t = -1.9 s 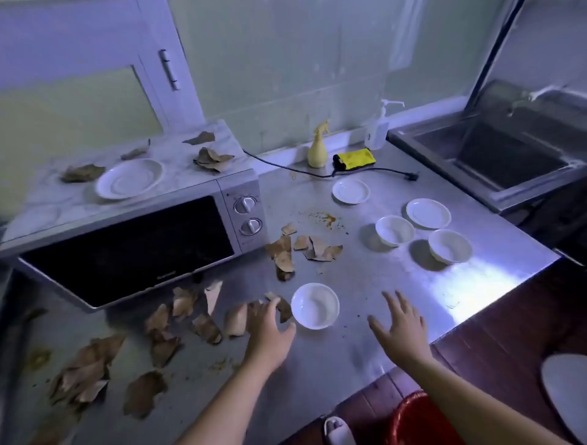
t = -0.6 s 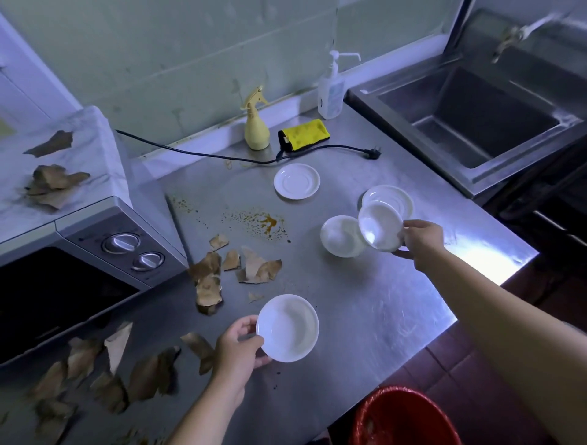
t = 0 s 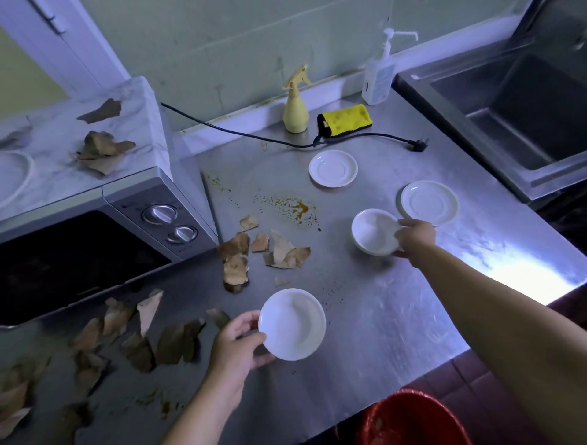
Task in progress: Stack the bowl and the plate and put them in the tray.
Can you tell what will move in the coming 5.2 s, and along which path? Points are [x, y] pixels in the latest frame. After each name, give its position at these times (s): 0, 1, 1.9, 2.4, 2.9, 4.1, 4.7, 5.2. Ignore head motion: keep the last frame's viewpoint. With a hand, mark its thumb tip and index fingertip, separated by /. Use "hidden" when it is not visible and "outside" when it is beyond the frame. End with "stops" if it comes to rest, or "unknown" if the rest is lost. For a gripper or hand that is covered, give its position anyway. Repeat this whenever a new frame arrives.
small white bowl: [292, 324] outside outside outside outside outside outside outside
left hand: [262, 337]/[266, 316] outside/[134, 431] outside outside outside outside outside outside
right hand: [401, 238]/[395, 225] outside/[221, 424] outside outside outside outside outside outside

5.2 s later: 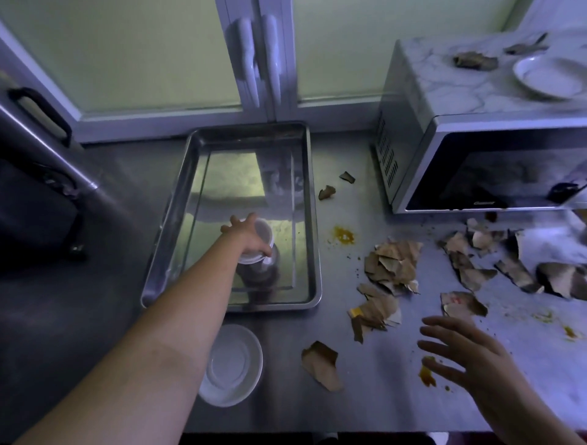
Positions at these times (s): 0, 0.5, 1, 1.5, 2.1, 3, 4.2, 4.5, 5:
small white bowl: [258, 239] [299, 237] [473, 346] [467, 376] [277, 257] [264, 254] stops
white saucer: [229, 364] [229, 364] [229, 364] [229, 364] [229, 364] [229, 364] [567, 372] outside outside
left hand: [271, 256]/[257, 214] [316, 256]/[310, 213] [519, 405]/[453, 276] [520, 418]/[456, 314] [298, 274]/[281, 232] [213, 332]/[209, 309] [556, 393]/[540, 353] outside outside/[563, 86]
right hand: [432, 330]/[420, 324] [449, 321]/[440, 314] [521, 383]/[487, 305] [510, 390]/[467, 327] [463, 355]/[450, 346] [354, 370]/[346, 363] outside outside outside

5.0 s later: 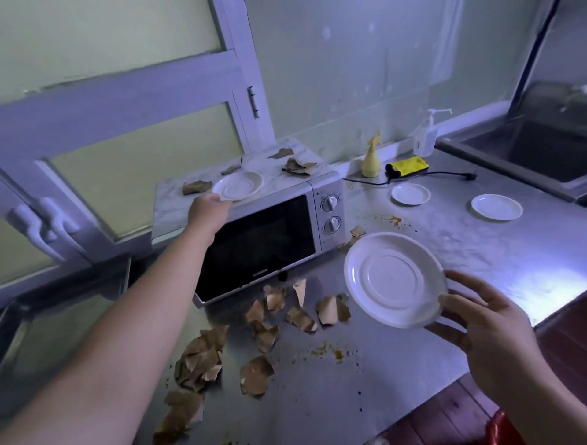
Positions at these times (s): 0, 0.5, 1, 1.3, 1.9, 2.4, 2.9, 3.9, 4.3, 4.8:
white saucer: [395, 279] [369, 229] [373, 227] [414, 245] outside outside outside outside hidden hidden
white saucer: [238, 185] [241, 191] [309, 217] [371, 252] hidden hidden hidden hidden hidden hidden
white saucer: [496, 207] [496, 207] [496, 207] [496, 207] [496, 207] [496, 207] [496, 207] outside outside outside
left hand: [232, 202]/[223, 197] [215, 197]/[214, 187] [283, 223]/[283, 209] [375, 256]/[370, 241] outside/[580, 273] outside [499, 216]/[486, 218] outside outside outside
right hand: [438, 300]/[437, 275] [399, 231]/[393, 216] [406, 224]/[398, 207] [456, 236]/[446, 220] outside outside outside outside outside outside

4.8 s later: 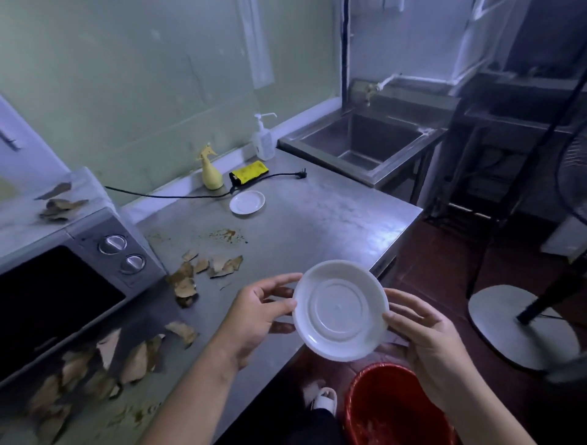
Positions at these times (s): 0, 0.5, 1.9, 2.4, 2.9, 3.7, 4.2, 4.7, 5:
white saucer: [340, 310] [334, 265] [375, 258] hidden hidden hidden hidden hidden hidden
white saucer: [247, 203] [247, 203] [314, 223] [358, 346] outside outside outside outside outside
left hand: [298, 302]/[304, 277] [267, 242]/[270, 237] [287, 231]/[287, 217] [310, 351]/[305, 333] outside/[153, 436] outside outside outside outside
right hand: [384, 319]/[377, 295] [357, 269]/[355, 251] [397, 258]/[397, 244] [404, 329]/[381, 303] [285, 431]/[263, 385] outside outside outside outside

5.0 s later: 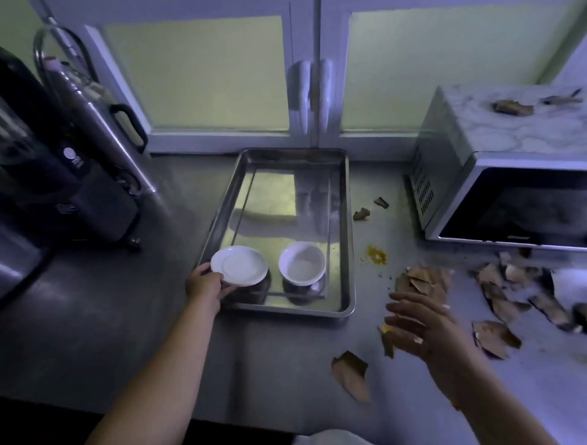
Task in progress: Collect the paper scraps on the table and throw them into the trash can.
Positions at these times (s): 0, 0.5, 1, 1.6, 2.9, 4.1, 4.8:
white saucer: [239, 266] [243, 264] [256, 269] hidden hidden hidden hidden
left hand: [222, 283]/[220, 266] [237, 264]/[230, 253] [378, 324]/[387, 309] outside outside outside outside
right hand: [398, 310]/[389, 302] [396, 341]/[385, 332] [516, 428]/[502, 409] outside outside outside outside

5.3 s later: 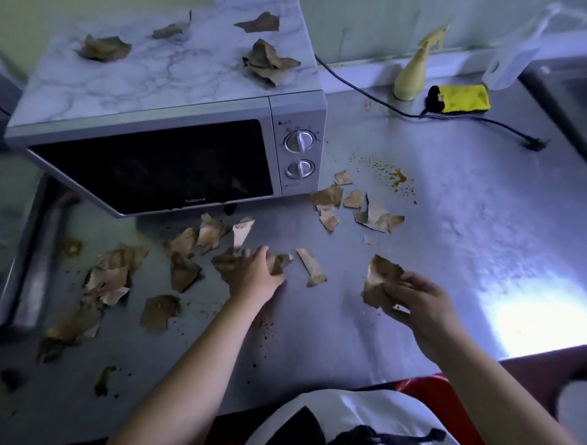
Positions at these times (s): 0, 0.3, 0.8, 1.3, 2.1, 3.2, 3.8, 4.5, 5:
brown paper scrap: [381, 282] [381, 305] [313, 319] [315, 323] [356, 354] [389, 337] [321, 316] [357, 335] [337, 321]
brown paper scrap: [273, 263] [276, 275] [280, 302] [269, 333] hidden hidden hidden hidden hidden
narrow brown paper strip: [311, 266] [311, 266] [311, 266] [311, 266] [311, 266] [354, 300] hidden hidden hidden
brown paper scrap: [226, 263] [226, 263] [226, 263] [226, 263] [226, 263] [226, 263] [226, 263] [226, 263] [229, 279]
left hand: [283, 274]/[265, 247] [271, 267]/[274, 264] [288, 301]/[283, 285] [277, 325]/[280, 305] [325, 311]/[338, 311] [353, 296]/[358, 282] [288, 300]/[295, 285] [229, 264]/[231, 247] [222, 290]/[223, 290]
right hand: [385, 287]/[386, 282] [385, 312]/[383, 303] [319, 322]/[315, 317] [311, 322]/[310, 302] [364, 344]/[364, 333] [404, 333]/[403, 326] [329, 307]/[323, 287] [366, 334]/[361, 320] [347, 320]/[342, 308]

